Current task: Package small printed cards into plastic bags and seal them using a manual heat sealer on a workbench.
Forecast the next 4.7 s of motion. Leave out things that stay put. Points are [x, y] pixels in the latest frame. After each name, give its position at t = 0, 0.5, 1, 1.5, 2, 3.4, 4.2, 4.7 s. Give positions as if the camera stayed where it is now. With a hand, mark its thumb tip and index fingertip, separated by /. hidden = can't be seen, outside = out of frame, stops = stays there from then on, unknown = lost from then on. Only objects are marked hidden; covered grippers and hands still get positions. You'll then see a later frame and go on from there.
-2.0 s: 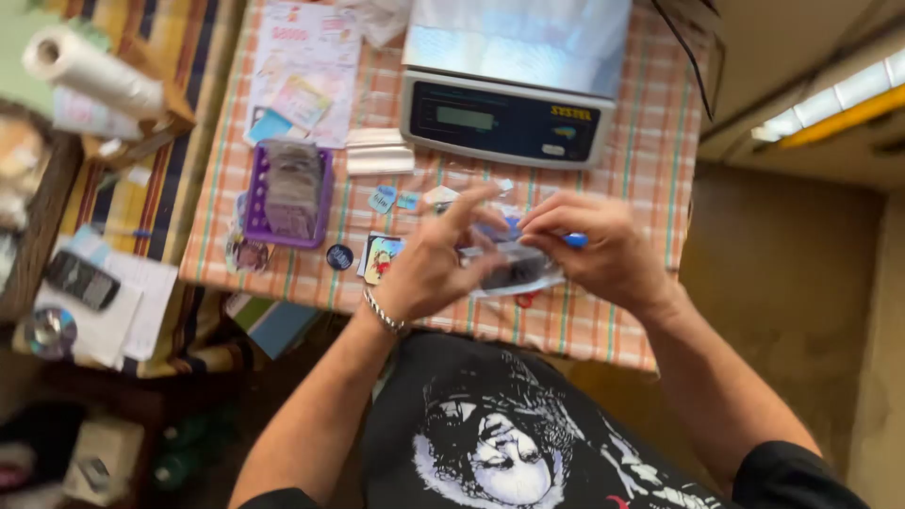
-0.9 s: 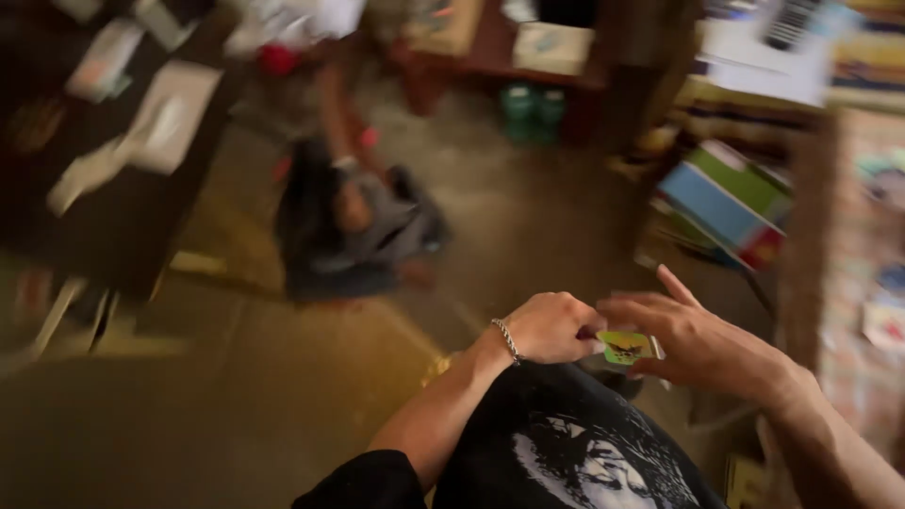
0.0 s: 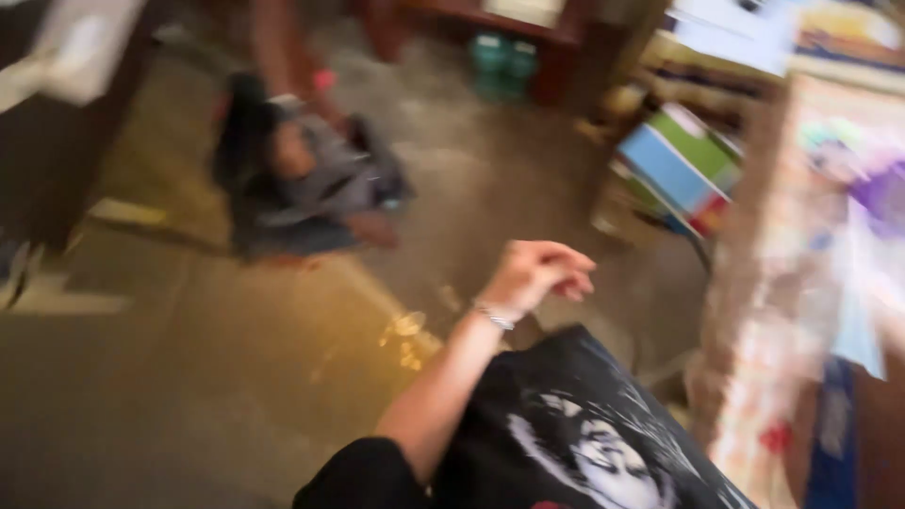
holographic winged skull card: [662, 324] [717, 326] [657, 340] [807, 344] [889, 342] outside outside outside
clear plastic bag: [655, 333] [721, 342] [711, 369] [879, 360] outside outside outside outside
left hand: [581, 263]/[589, 268] [553, 261]/[553, 271] [653, 358]/[684, 327] [812, 369]/[807, 346] [892, 358]/[887, 339] outside outside outside
right hand: [701, 276]/[723, 278] [740, 326]/[732, 338] [759, 377]/[740, 374] [830, 378]/[822, 366] outside outside outside outside

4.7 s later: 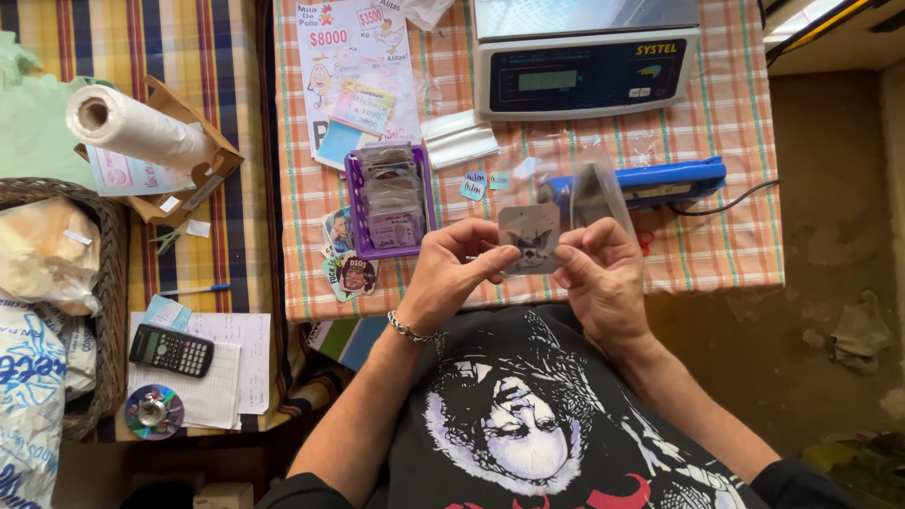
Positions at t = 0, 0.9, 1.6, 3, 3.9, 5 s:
holographic winged skull card: [529, 239] [490, 238] [621, 212] [619, 228] [631, 222] [648, 200]
clear plastic bag: [568, 202] [493, 192] [652, 187] [639, 233] [634, 224] [644, 208]
blue heat sealer with black knob: [633, 187] [633, 187] [633, 187] [633, 187] [633, 187] [644, 217]
left hand: [517, 252]/[513, 241] [481, 230]/[484, 241] [619, 217]/[623, 232] [614, 233]/[625, 235] [631, 225]/[631, 230] [645, 204]/[651, 209]
right hand: [560, 247]/[586, 242] [521, 101]/[523, 96] [610, 88]/[603, 74] [634, 280]/[626, 252] [628, 149]/[632, 157] [595, 199]/[569, 194]

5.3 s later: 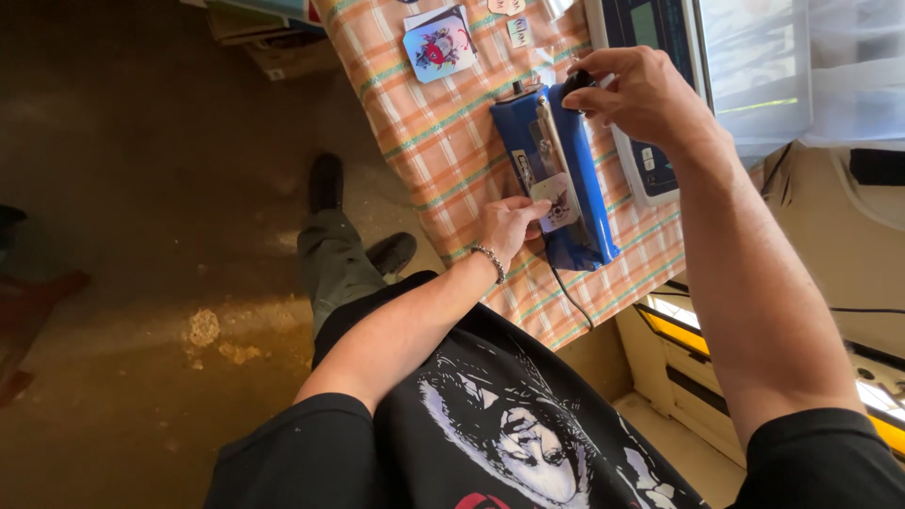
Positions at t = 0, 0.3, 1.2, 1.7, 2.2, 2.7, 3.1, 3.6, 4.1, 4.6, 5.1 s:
holographic winged skull card: [556, 202] [555, 203] [551, 204] [530, 200] [392, 208] [397, 181] [421, 186] [482, 236] [514, 250] [481, 232] [420, 132]
clear plastic bag: [563, 174] [563, 176] [573, 174] [570, 167] [618, 166] [589, 173] [608, 181] [653, 207] [644, 211] stops
left hand: [550, 202]/[547, 207] [550, 202]/[547, 210] [547, 204]/[545, 205] [525, 197]/[521, 201] [385, 211]/[387, 214] [391, 178]/[382, 195] [418, 182]/[408, 194] [479, 235]/[463, 241] [503, 239]/[494, 224] [472, 232]/[464, 236] [414, 143]/[414, 152]
right hand: [569, 101]/[568, 80] [562, 96]/[563, 84] [550, 95]/[555, 89] [548, 97]/[558, 90] [568, 90]/[567, 83] [560, 152]/[554, 130] [627, 171]/[630, 169] [687, 186]/[748, 168] [544, 249]/[552, 187] [516, 239]/[516, 187] [604, 72]/[629, 45]

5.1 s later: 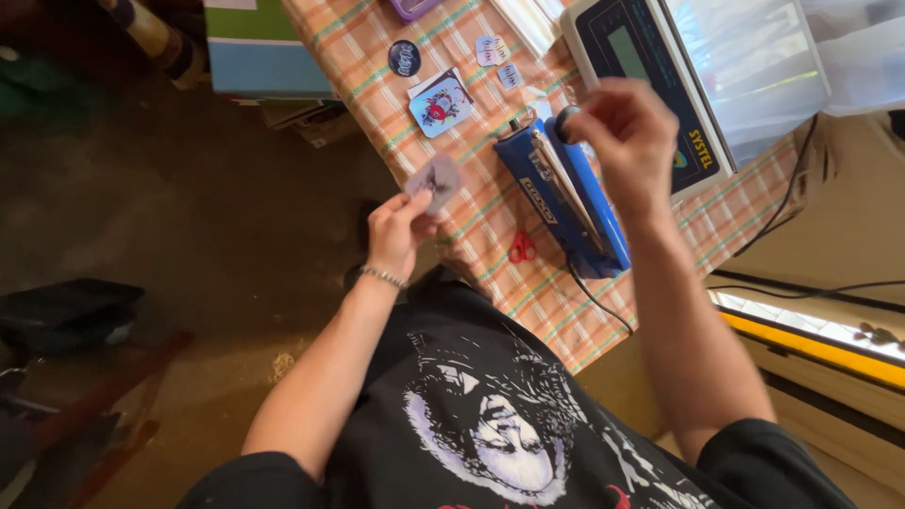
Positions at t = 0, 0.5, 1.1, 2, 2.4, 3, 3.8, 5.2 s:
holographic winged skull card: [434, 185] [547, 198] [551, 209] [548, 207] [549, 214] [436, 211] outside outside
left hand: [430, 196]/[432, 202] [537, 204]/[536, 210] [543, 215]/[543, 222] [530, 201]/[530, 208] [530, 217]/[531, 223] [414, 229]/[417, 229] outside [377, 233]/[382, 234]
right hand: [571, 117]/[585, 94] [565, 135]/[561, 114] [554, 133]/[558, 118] [547, 130]/[550, 128] [548, 129]/[553, 125] [565, 124]/[573, 101] [480, 299]/[484, 295] [647, 175]/[646, 159]

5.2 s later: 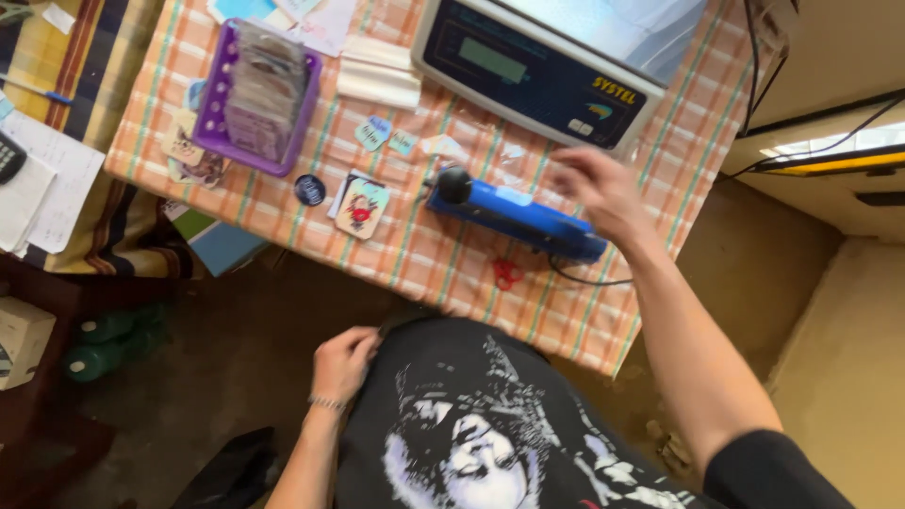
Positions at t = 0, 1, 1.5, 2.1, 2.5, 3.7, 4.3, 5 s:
clear plastic bag: [629, 163] [629, 163] [629, 163] [629, 163] [630, 244] [500, 295] [498, 295] [506, 279]
left hand: [375, 339]/[380, 336] [366, 392]/[366, 389] [332, 380]/[338, 368] [343, 267]/[337, 267] [341, 269]/[342, 267] [492, 293]/[495, 262] [475, 286]/[475, 284] [326, 233]/[337, 244]
right hand: [562, 169]/[553, 153] [593, 144]/[587, 139] [661, 193]/[660, 183] [606, 212]/[643, 185] [656, 256]/[655, 257] [506, 299]/[533, 261] [516, 291]/[508, 283] [582, 304]/[578, 289]

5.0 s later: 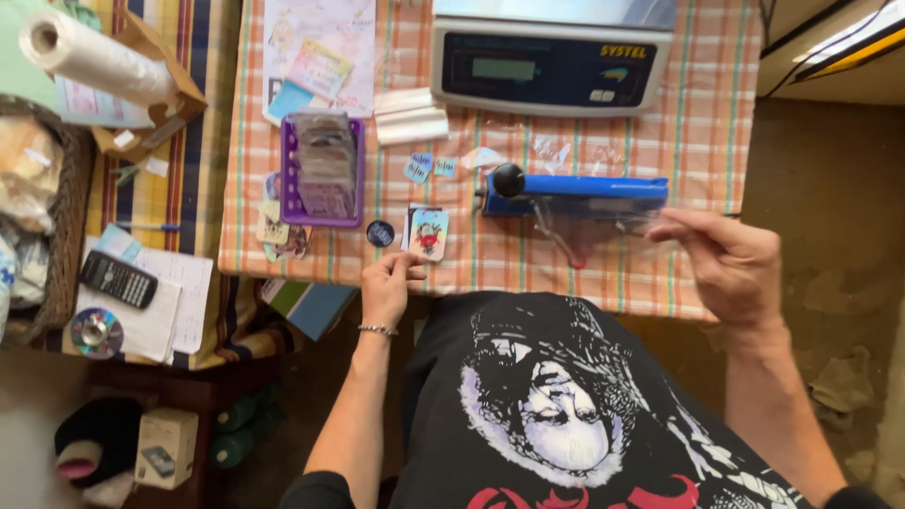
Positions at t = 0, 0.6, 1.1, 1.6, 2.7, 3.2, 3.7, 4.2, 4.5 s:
holographic card with red figure: [428, 235] [427, 238] [408, 238] [636, 174] hidden [614, 179] [612, 211] [610, 213] [622, 212]
clear plastic bag: [591, 226] [642, 239] [607, 219] [610, 204] [576, 208] [615, 173] [620, 210] [598, 216] [605, 214]
left hand: [409, 254]/[421, 261] [423, 255]/[430, 263] [394, 254]/[397, 258] [574, 189]/[583, 178] [597, 255]/[583, 220] [562, 227]/[564, 178] [598, 243]/[587, 221] [547, 212]/[552, 213] [511, 207]/[510, 210]
right hand: [673, 228]/[664, 214] [685, 248]/[684, 242] [655, 237]/[643, 231] [613, 225]/[608, 226] [596, 199]/[595, 201] [675, 146]/[679, 148] [635, 215]/[659, 208] [636, 217]/[644, 212] [648, 214]/[655, 212]

